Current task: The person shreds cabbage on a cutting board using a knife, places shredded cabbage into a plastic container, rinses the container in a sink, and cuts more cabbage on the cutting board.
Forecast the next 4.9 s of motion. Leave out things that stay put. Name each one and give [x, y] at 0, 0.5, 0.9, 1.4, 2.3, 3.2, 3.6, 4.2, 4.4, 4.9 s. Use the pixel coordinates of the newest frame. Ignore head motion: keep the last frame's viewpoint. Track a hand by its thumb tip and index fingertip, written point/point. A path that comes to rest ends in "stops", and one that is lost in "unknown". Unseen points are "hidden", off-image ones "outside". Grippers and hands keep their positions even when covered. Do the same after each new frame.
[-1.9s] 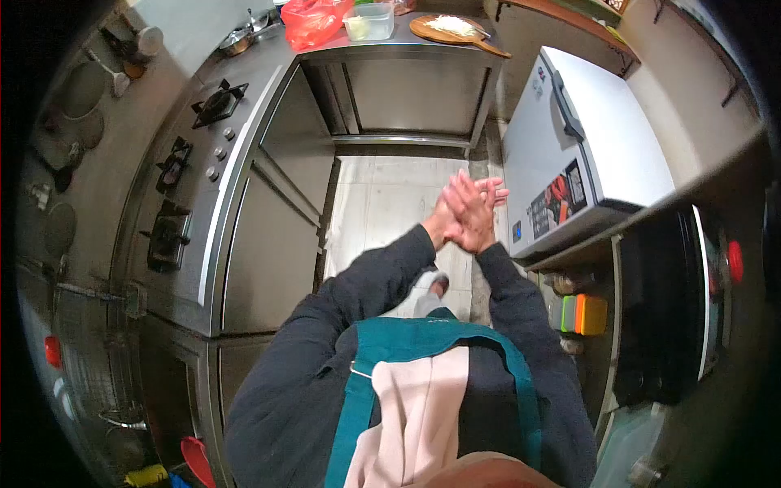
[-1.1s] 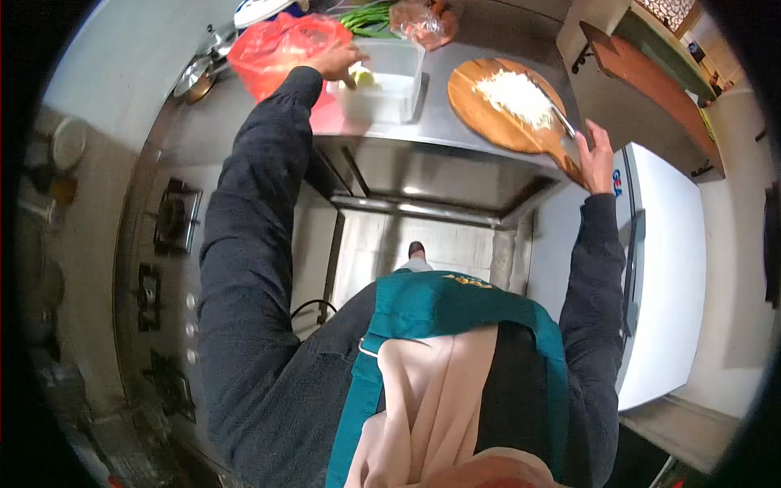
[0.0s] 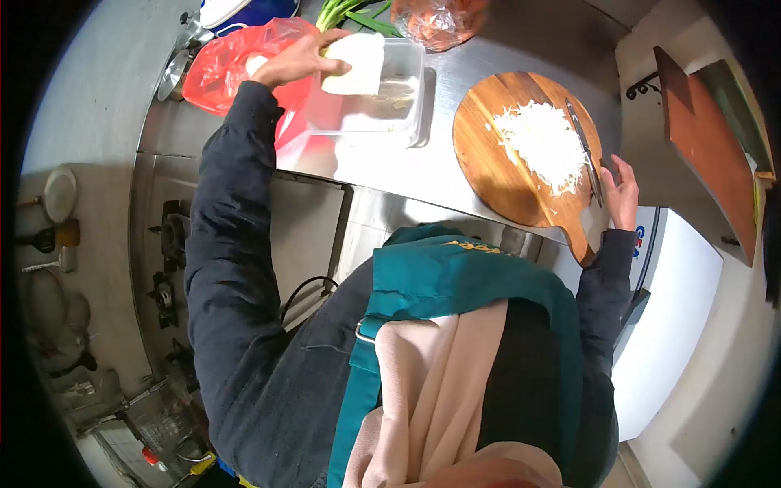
kitchen knife: [586, 151] [583, 145] [558, 170] [532, 181] [533, 185] [546, 198] [543, 189] [539, 196] [533, 197] [527, 201]
cabbage wedge: [354, 63] [367, 19] [374, 87] stops
left hand: [348, 71]/[353, 42] [343, 2]/[352, 10] [375, 93]/[355, 61] [506, 158]/[497, 157] [506, 157]/[496, 160] [534, 145]/[532, 138] [538, 135]/[536, 125] [505, 164]/[497, 159] [510, 171]/[499, 171] [509, 170]/[501, 171]
right hand: [607, 170]/[613, 157] [592, 178]/[598, 166] [575, 214]/[576, 188] [551, 230]/[550, 200] [551, 233]/[549, 204] [568, 247]/[565, 221] [557, 233]/[559, 205] [551, 244]/[553, 217] [544, 246]/[546, 218] [539, 249]/[539, 218]

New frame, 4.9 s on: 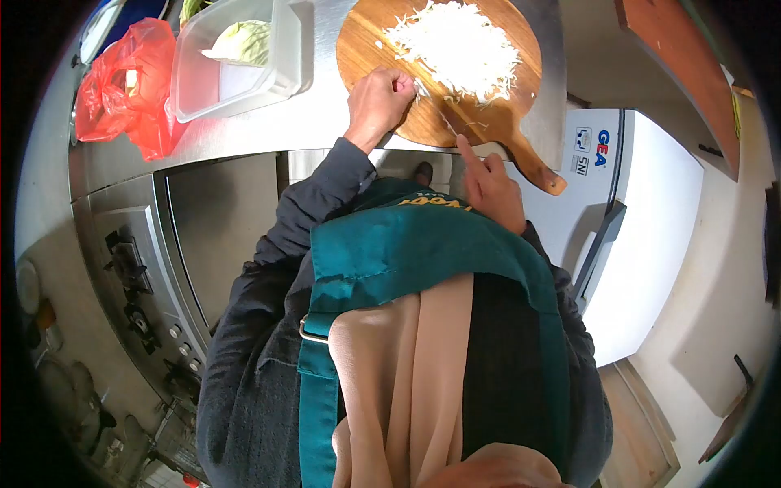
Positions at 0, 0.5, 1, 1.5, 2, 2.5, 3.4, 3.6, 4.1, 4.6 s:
kitchen knife: [444, 118] [443, 114] [444, 118] [445, 119] [440, 125] [489, 66] [510, 36] [533, 28] [554, 43] [528, 33]
cabbage wedge: [242, 44] [242, 44] [242, 44] [242, 44] [242, 44] [242, 44] [242, 44] [242, 44] [246, 51] [226, 64]
left hand: [414, 87]/[404, 91] [413, 89]/[405, 94] [413, 89]/[404, 92] [414, 89]/[404, 89] [376, 45]/[373, 42] [402, 22]/[404, 23] [497, 4]/outside [512, 31]/[508, 24] [249, 47]/[257, 34] [219, 77]/[249, 33]
right hand: [471, 173]/[461, 137] [465, 169]/[460, 130] [466, 172]/[458, 133] [467, 173]/[464, 134] [483, 166]/[468, 135] [529, 95]/[520, 76] [564, 56]/[553, 42] [573, 46]/[564, 30] [575, 86]/[579, 67] [535, 81]/[542, 68]

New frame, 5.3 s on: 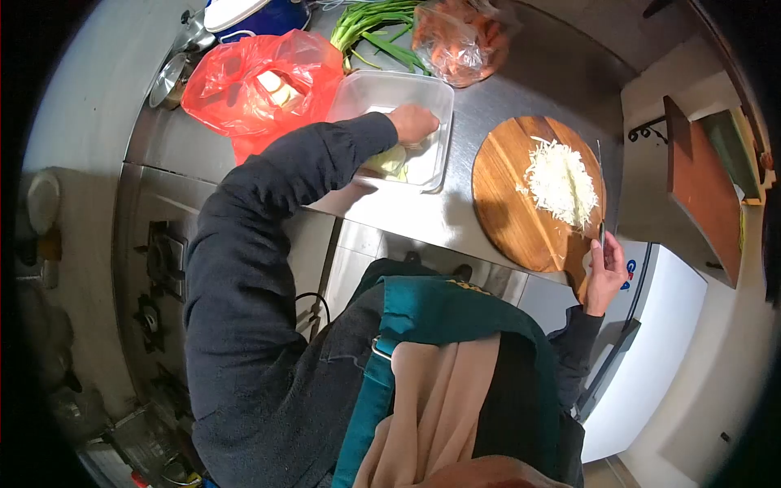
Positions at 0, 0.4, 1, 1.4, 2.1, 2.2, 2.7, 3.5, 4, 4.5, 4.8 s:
kitchen knife: [602, 207] [599, 210] [588, 223] [562, 238] [566, 253] [566, 254] [554, 252] [548, 246] [546, 247] [544, 245] [551, 252]
small cabbage leaf piece: hidden hidden [492, 144] [521, 216] [533, 221] [537, 225] [530, 221] stops
left hand: [418, 135]/[418, 132] [407, 162]/[410, 156] [481, 152]/[477, 148] [521, 223]/[517, 207] [528, 224]/[528, 217] [531, 236]/[535, 226] [526, 225]/[521, 225] stops
right hand: [596, 242]/[604, 231] [593, 247]/[599, 238] [581, 255]/[585, 246] [566, 276]/[569, 268] [573, 287]/[573, 276] [575, 286]/[576, 271] [568, 289]/[566, 265] [561, 290]/[558, 264] [557, 287]/[555, 261] [556, 288]/[555, 263] [563, 295]/[563, 269]

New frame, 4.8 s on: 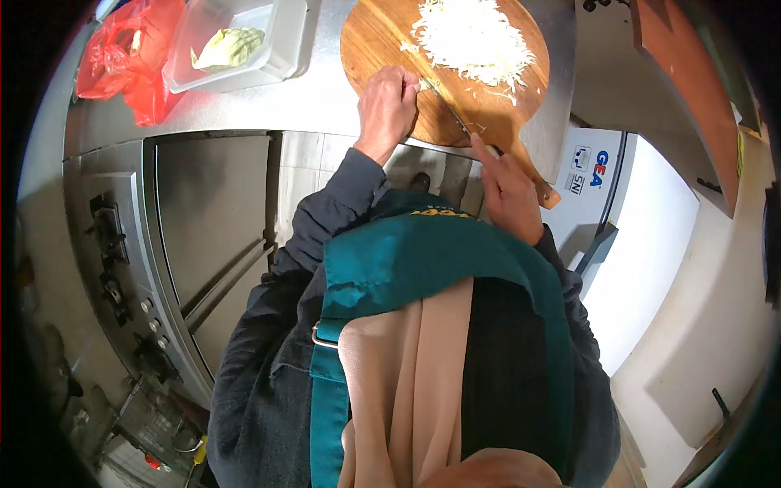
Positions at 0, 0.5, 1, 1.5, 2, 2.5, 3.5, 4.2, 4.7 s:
kitchen knife: [456, 116] [447, 113] [444, 109] [448, 119] [440, 110] [442, 114] [466, 109] [545, 75] [575, 102]
left hand: [415, 85]/[409, 84] [415, 86]/[409, 85] [417, 85]/[407, 86] [410, 88]/[406, 89] [411, 88]/[407, 89] [411, 89]/[408, 89] [414, 74]/[408, 75] [518, 52]/[517, 44] [203, 78]/[229, 33]
right hand: [487, 177]/[476, 138] [473, 166]/[463, 129] [470, 171]/[462, 131] [476, 175]/[466, 139] [465, 169]/[457, 129] [467, 172]/[460, 131] [497, 156]/[488, 123] [574, 113]/[569, 91] [591, 145]/[593, 125]

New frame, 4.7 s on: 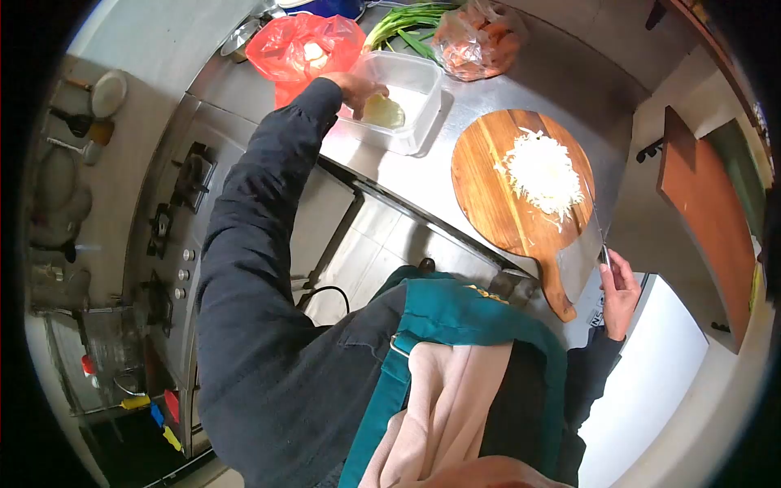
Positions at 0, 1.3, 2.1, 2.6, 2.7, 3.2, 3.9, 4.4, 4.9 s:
kitchen knife: [600, 232] [525, 184] [580, 227] [581, 188] [581, 189] [579, 201] hidden hidden hidden
cabbage wedge: [382, 111] [377, 54] [486, 176] stops
clear plastic container: [393, 102] [393, 102] [393, 102] [393, 102] [393, 102] [393, 102] [339, 148] [211, 342] [128, 399]
left hand: [354, 120]/[383, 98] [360, 50]/[373, 54] [465, 184]/[494, 155] [466, 165]/[491, 136] [465, 148]/[478, 126] [431, 139]/[441, 137] [293, 177]/[301, 169] [194, 368]/[187, 344] [177, 438]/[176, 438]
right hand: [605, 265]/[610, 251] [527, 218]/[532, 209] [569, 252]/[579, 247] [577, 218]/[586, 209] [576, 218]/[584, 210] [581, 219]/[587, 212] [523, 210]/[533, 183] [215, 329]/[220, 308] [140, 398]/[114, 386]

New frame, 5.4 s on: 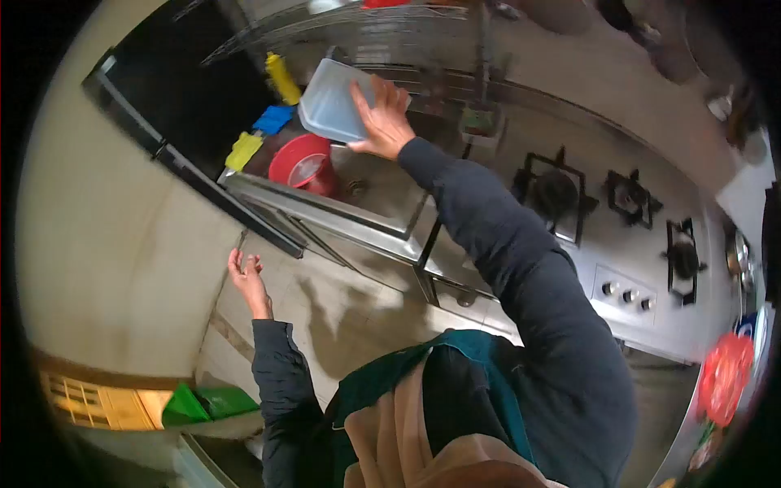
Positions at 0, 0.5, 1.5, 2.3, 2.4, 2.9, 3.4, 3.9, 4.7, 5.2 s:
cabbage wedge: outside outside outside outside outside outside stops
clear plastic container: [337, 101] [579, 208] [693, 451] [697, 457] hidden hidden hidden hidden hidden hidden
left hand: [249, 257]/[236, 248] [450, 193]/[447, 174] [706, 438]/[700, 429] unknown
right hand: [353, 148]/[353, 83] [621, 247]/[595, 218] unknown

